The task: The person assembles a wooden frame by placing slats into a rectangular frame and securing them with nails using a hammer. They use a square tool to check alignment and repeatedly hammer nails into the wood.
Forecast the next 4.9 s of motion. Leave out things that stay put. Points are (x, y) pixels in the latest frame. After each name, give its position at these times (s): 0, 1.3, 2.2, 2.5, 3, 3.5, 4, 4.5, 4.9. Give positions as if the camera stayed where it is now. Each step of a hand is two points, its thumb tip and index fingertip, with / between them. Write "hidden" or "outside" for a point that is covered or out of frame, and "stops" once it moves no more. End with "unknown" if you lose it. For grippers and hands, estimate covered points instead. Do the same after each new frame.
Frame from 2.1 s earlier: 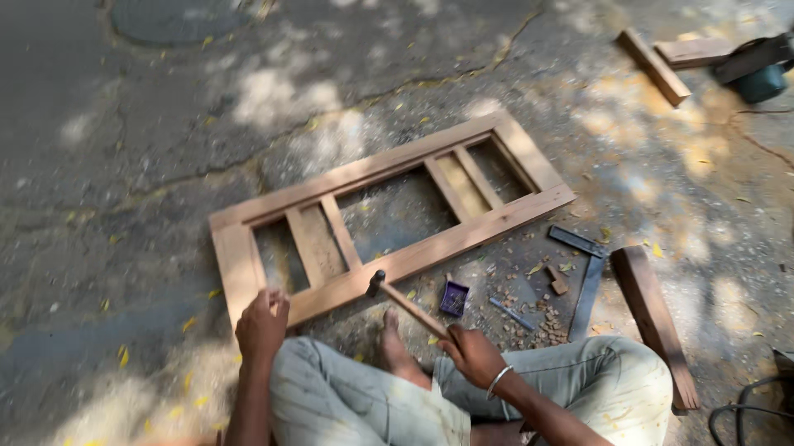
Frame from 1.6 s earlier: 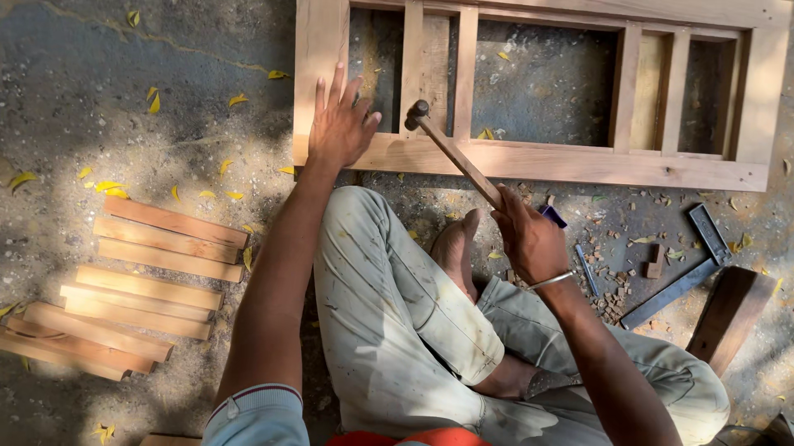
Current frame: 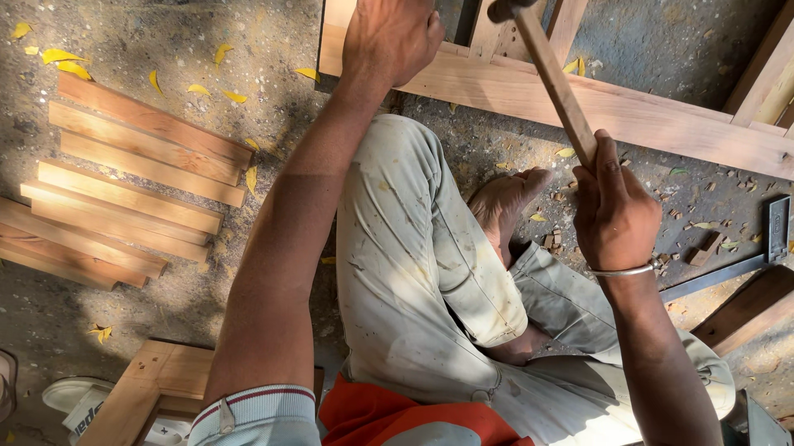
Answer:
ball-peen hammer with wooden handle: (561, 97) (575, 111) (542, 106) (538, 109) (564, 114) (607, 168) (671, 291) (690, 313) (674, 316)
left hand: (437, 12)/(421, 9) (429, 15)/(412, 12) (434, 16)/(414, 10) (435, 15)/(421, 7) (430, 17)/(411, 22) (473, 10)/(437, 1) (465, 40)/(452, 26) (529, 55)/(517, 48) (580, 187)/(588, 182)
right hand: (578, 168)/(601, 132) (571, 164)/(594, 138) (560, 163)/(581, 137) (559, 162)/(580, 136) (563, 166)/(587, 141) (599, 227)/(628, 207) (625, 332)/(630, 316) (653, 333)/(648, 318) (646, 337)/(642, 315)

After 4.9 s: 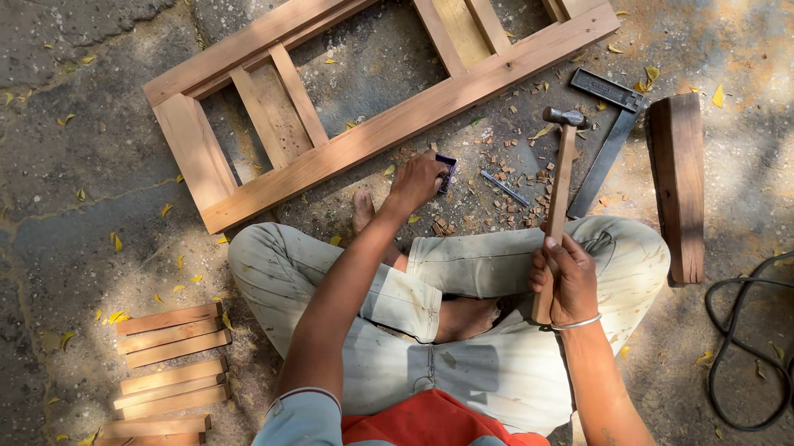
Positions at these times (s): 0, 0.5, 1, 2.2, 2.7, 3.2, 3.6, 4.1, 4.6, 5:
ball-peen hammer with wooden handle: (557, 208) (550, 209) (549, 203) (452, 182) (396, 179) (393, 174) (384, 175) (389, 166) (391, 153) (386, 148)
left hand: (440, 180)/(444, 173) (441, 174)/(437, 174) (349, 147)/(340, 154) (335, 141)/(333, 132) (335, 142)/(328, 126) (341, 145)/(334, 125) (342, 145)/(332, 125) (330, 139)/(328, 121) (314, 139)/(329, 121) (316, 136)/(329, 120)
right hand: (550, 241)/(541, 227) (547, 240)/(536, 225) (548, 233)/(541, 228) (455, 229)/(455, 220) (403, 223)/(409, 199) (405, 212)/(412, 192) (404, 207)/(405, 183) (407, 205)/(411, 180) (405, 195)/(409, 170) (404, 192)/(407, 165)

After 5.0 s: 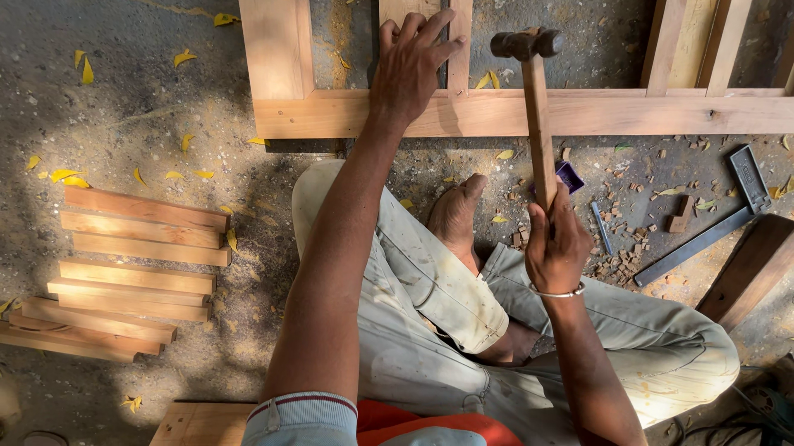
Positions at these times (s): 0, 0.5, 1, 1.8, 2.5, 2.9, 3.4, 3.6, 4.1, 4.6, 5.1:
ball-peen hammer with wooden handle: (541, 142) (509, 161) (532, 144) (528, 153) (528, 157) (503, 161) (512, 155) (503, 159) (611, 233) (650, 341) (631, 321)
left hand: (430, 52)/(458, 42) (429, 53)/(457, 42) (429, 52)/(457, 40) (428, 53)/(455, 39) (431, 53)/(457, 39) (426, 54)/(454, 41) (426, 52)/(456, 39) (425, 54)/(454, 41) (437, 40)/(446, 32) (530, 169)/(527, 159) (525, 172)/(526, 170)
right hand: (533, 204)/(556, 179) (522, 206)/(539, 182) (527, 202)/(546, 179) (521, 202)/(540, 180) (521, 203)/(539, 182) (518, 203)/(537, 182) (517, 203)/(536, 180) (515, 201)/(531, 179) (585, 279)/(583, 275) (618, 361)/(612, 353) (605, 345)/(597, 335)

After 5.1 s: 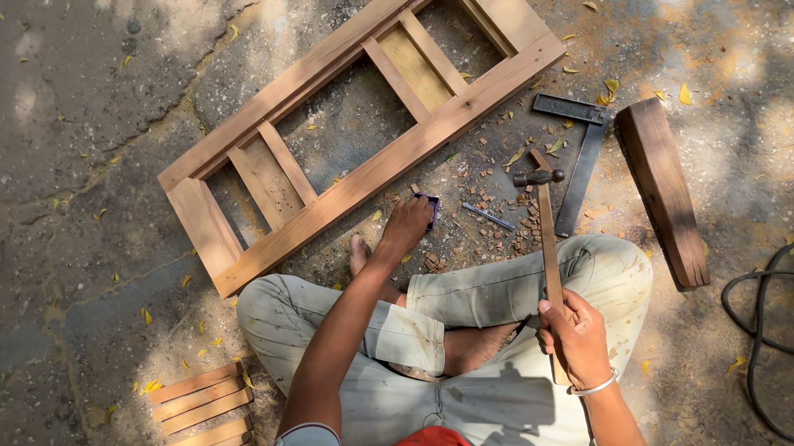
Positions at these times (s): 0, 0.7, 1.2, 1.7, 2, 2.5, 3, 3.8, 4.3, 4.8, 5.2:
ball-peen hammer with wooden handle: (551, 270) (550, 271) (551, 270) (556, 274) (560, 280) (561, 280) (528, 154) (488, 161) (489, 140) (490, 145) (490, 153)
left hand: (426, 215)/(426, 213) (418, 209)/(425, 201) (398, 169)/(404, 168) (427, 121)/(428, 119) (436, 125)/(434, 125) (439, 125)/(437, 126) (436, 126)/(439, 128) (443, 126)/(442, 125) (419, 138)/(420, 110) (418, 142)/(425, 114) (418, 143)/(425, 114)
right hand: (541, 305)/(539, 300) (537, 308)/(538, 304) (539, 307)/(537, 303) (551, 316)/(550, 309) (560, 321)/(559, 315) (560, 320)/(561, 314) (534, 209)/(541, 195) (510, 199)/(519, 179) (514, 188)/(520, 167) stops

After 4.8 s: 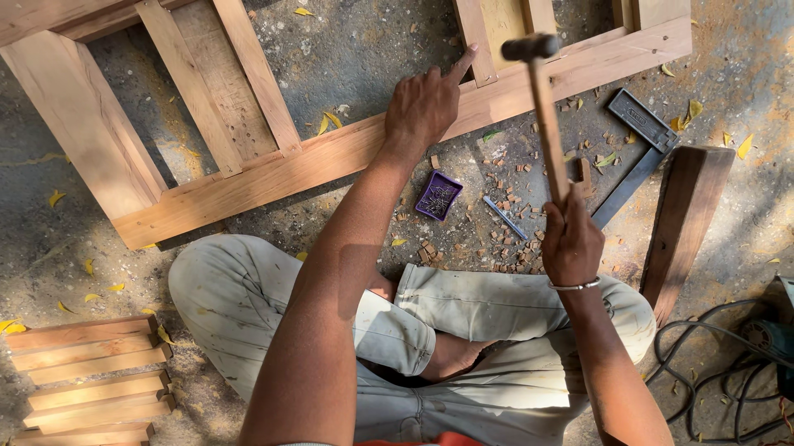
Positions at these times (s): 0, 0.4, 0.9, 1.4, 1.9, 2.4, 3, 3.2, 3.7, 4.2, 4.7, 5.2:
ball-peen hammer with wooden handle: (551, 142) (542, 147) (561, 133) (574, 152) (508, 330) (500, 329) stops
left hand: (444, 81)/(467, 44) (444, 82)/(467, 44) (444, 83)/(467, 45) (447, 71)/(452, 45) (476, 69)/(483, 51) (465, 59)/(458, 67) (456, 63)/(448, 60) (460, 70)/(454, 64) (464, 71)/(463, 69) (460, 66)/(457, 71) (460, 68)/(455, 68) (455, 82)/(456, 71)
right hand: (550, 204)/(570, 182) (545, 202)/(565, 181) (557, 200)/(577, 179) (589, 205)/(619, 183) (513, 343)/(516, 366) (484, 341)/(486, 358) (473, 340)/(488, 333) (569, 229)/(592, 229) (598, 176)/(626, 187) (599, 170)/(624, 185) (594, 168)/(618, 181) (591, 170)/(613, 184)

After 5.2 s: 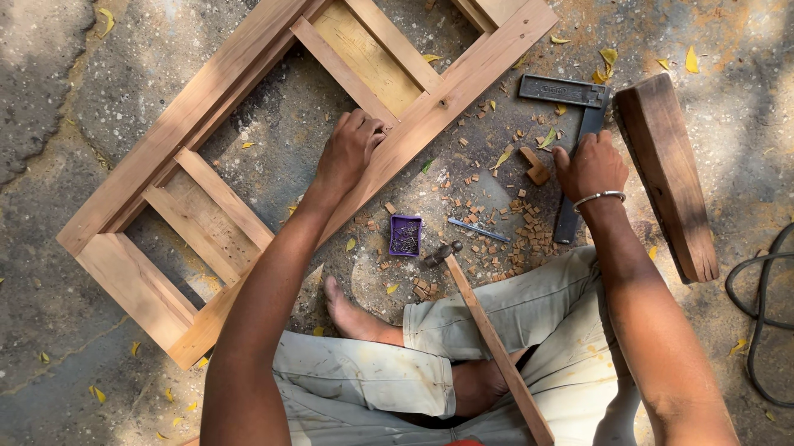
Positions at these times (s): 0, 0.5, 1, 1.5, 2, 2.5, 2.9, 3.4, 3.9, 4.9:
ball-peen hammer with wooden handle: (493, 343) (493, 343) (493, 343) (493, 343) (493, 343) (493, 343) (493, 343) (498, 336) (404, 135) (424, 134)
left hand: (384, 136)/(381, 128) (385, 130)/(380, 128) (382, 128)/(380, 131) (398, 131)/(385, 146) (398, 125)/(373, 126) (397, 127)/(372, 125) (362, 140)/(352, 115) (383, 141)/(381, 106) (391, 134)/(390, 96) (389, 130)/(390, 98)
right hand: (552, 149)/(584, 151) (547, 147)/(576, 136) (542, 146)/(566, 137) (493, 159)/(506, 143) (391, 84)/(418, 32) (389, 84)/(413, 36) (412, 109)/(433, 53) (499, 328)/(516, 312) (496, 134)/(458, 106) (466, 133)/(443, 98)

